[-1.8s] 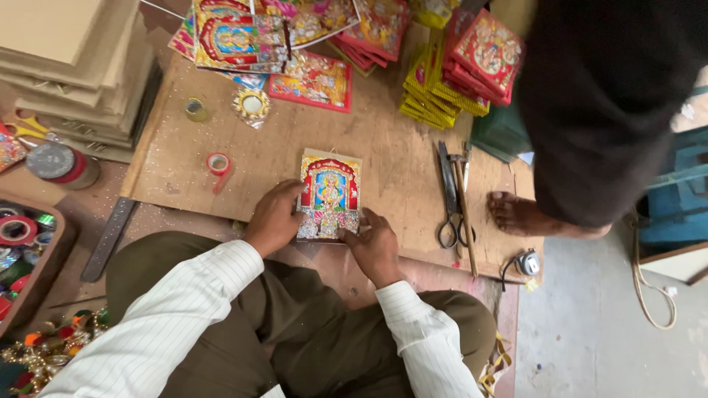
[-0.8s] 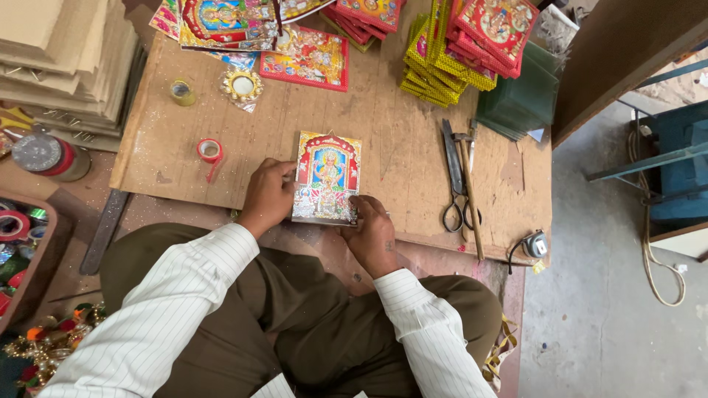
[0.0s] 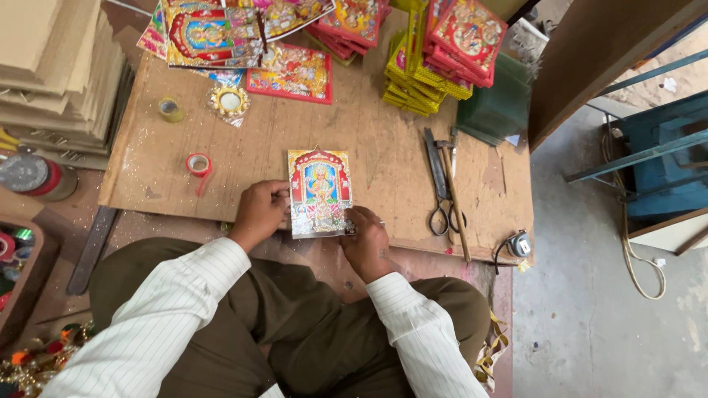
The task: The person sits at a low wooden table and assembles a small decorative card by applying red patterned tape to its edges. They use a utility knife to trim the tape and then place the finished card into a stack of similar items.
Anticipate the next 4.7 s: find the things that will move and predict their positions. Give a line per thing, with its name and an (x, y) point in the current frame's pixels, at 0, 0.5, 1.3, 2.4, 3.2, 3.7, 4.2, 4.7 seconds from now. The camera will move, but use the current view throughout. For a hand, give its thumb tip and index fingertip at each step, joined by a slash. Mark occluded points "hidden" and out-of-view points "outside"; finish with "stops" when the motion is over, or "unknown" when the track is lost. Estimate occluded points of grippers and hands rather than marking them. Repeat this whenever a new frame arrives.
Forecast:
left hand: (287, 197)/(293, 185) (307, 198)/(298, 191) (290, 203)/(278, 173) (329, 329)/(307, 316) (246, 204)/(244, 200) (267, 208)/(263, 197) (305, 245)/(273, 192) (303, 241)/(293, 201)
right hand: (343, 236)/(347, 211) (344, 230)/(350, 210) (348, 243)/(364, 211) (348, 395)/(395, 350) (520, 132)/(514, 149) (536, 143)/(531, 145) (404, 218)/(397, 213) (355, 217)/(348, 216)

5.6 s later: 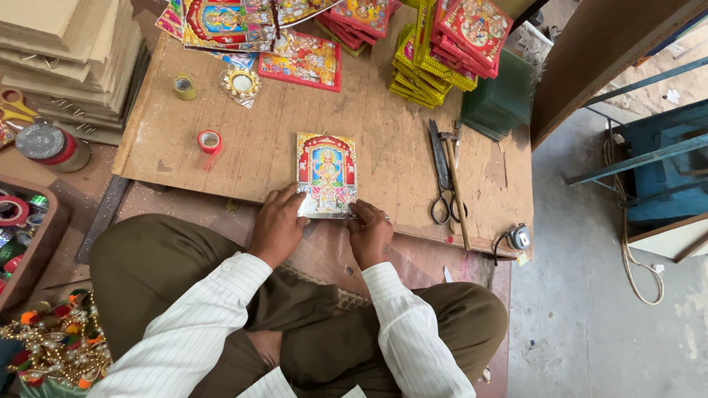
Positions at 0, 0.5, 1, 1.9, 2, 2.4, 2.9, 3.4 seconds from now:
left hand: (304, 218)/(304, 190) (304, 215)/(306, 190) (300, 226)/(299, 200) (293, 196)/(288, 174) (291, 188)/(291, 164) (292, 187)/(295, 167) (306, 151)/(305, 131) (310, 155)/(308, 135)
right hand: (348, 221)/(352, 205) (348, 220)/(351, 209) (341, 229)/(348, 210) (341, 217)/(365, 194) (349, 204)/(366, 183) (348, 197)/(353, 176) (327, 232)/(344, 203) (328, 231)/(343, 204)

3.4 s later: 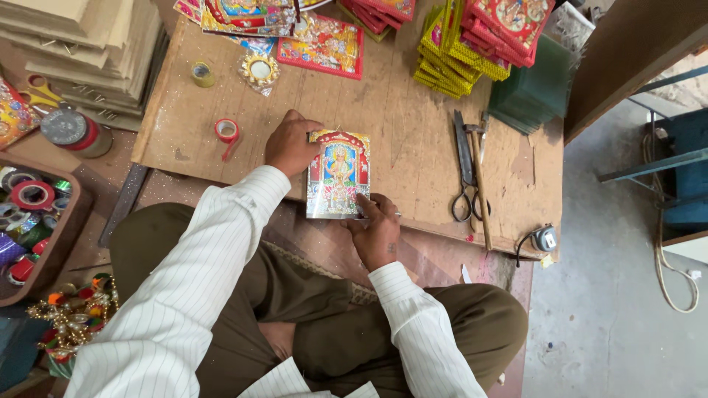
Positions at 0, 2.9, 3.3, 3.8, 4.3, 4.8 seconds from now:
red patterned tape roll: (227, 130) (324, 189) (330, 191) (325, 202) (335, 227) (331, 236)
left hand: (328, 146)/(326, 125) (333, 205)/(323, 182) (336, 205)/(330, 187) (330, 221)/(326, 195) (332, 250)/(331, 222) (328, 257)/(325, 235)
right hand: (344, 224)/(361, 196) (362, 222)/(372, 206) (353, 225)/(360, 210) (360, 261)/(359, 245) (380, 225)/(345, 215) (364, 233)/(358, 232)

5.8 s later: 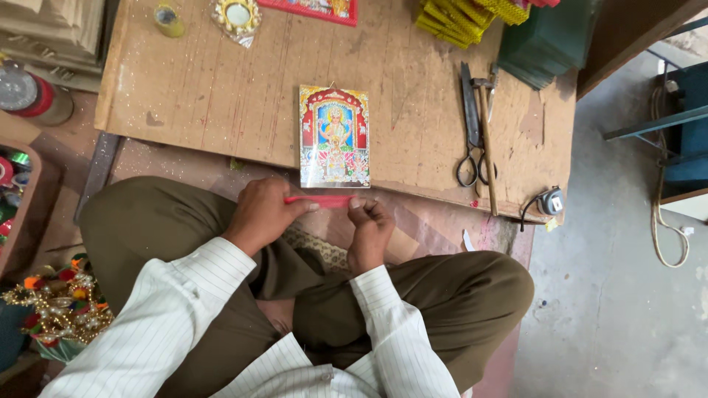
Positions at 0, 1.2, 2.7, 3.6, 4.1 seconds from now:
left hand: (310, 206)/(285, 204) (304, 190)/(298, 186) (302, 186)/(300, 189) (308, 183)/(306, 188) (311, 185)/(309, 189)
right hand: (355, 201)/(354, 202) (372, 194)/(369, 197) (369, 189)/(369, 194) (333, 205)/(329, 187) (358, 207)/(356, 181)

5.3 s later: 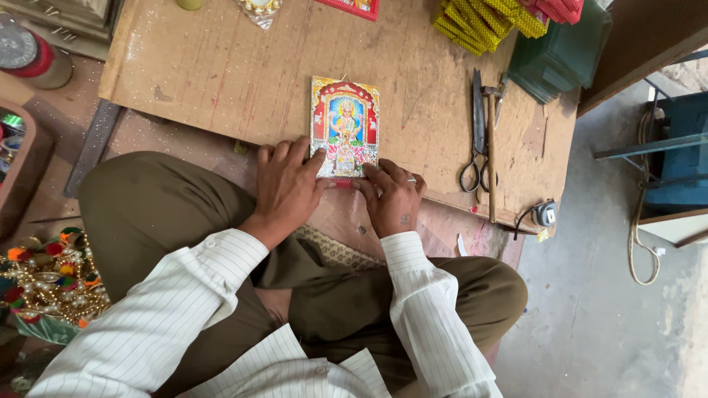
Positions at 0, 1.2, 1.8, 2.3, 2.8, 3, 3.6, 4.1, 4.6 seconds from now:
colorful deity picture card: (344, 128) (343, 129) (358, 150) (383, 151) (371, 148) (365, 148) stops
red patterned tape roll: hidden (312, 185) (333, 212) (420, 170) (415, 160) (419, 163) (434, 175) hidden hidden
left hand: (329, 180)/(323, 150) (323, 175)/(318, 156) (344, 175)/(349, 151) (381, 157)/(370, 128) (369, 125)/(353, 136) (370, 122)/(354, 136) (346, 90)/(355, 122) (356, 127)/(373, 110) (345, 124)/(357, 119)
right hand: (354, 182)/(367, 169) (368, 189)/(383, 162) (344, 189)/(349, 170) (405, 179)/(407, 162) (392, 164)/(396, 140) (382, 177)/(391, 146) (386, 152)/(381, 129) (385, 138)/(384, 124) (397, 162)/(404, 146)

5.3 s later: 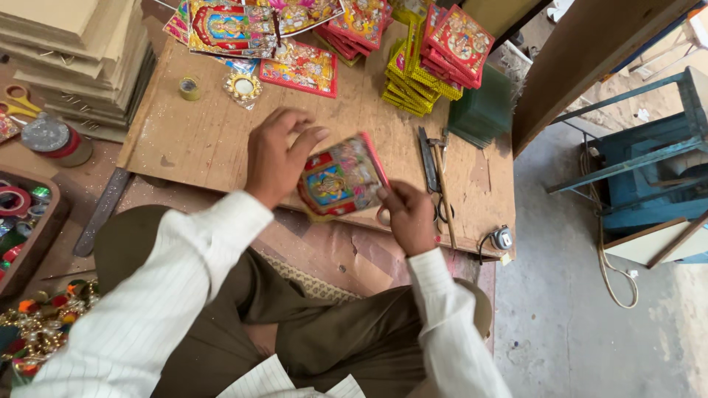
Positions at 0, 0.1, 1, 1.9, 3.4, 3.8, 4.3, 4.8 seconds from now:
colorful deity picture card: (341, 177) (340, 189) (319, 194) (322, 200) stops
red patterned tape roll: (386, 216) (372, 232) (263, 219) (259, 217) hidden hidden hidden hidden
left hand: (321, 135)/(309, 127) (320, 172)/(317, 168) (273, 231)/(263, 226) (278, 225)/(271, 213) (281, 222)/(273, 217) (281, 222)/(274, 217) (282, 221)/(277, 219) (284, 222)/(282, 224)
right hand: (382, 194)/(377, 190) (375, 208)/(369, 204) (348, 228)/(343, 226) (358, 229)/(351, 226) (358, 242)/(361, 238) (358, 241)/(361, 237) (362, 242)/(367, 233) (355, 232)/(359, 232)

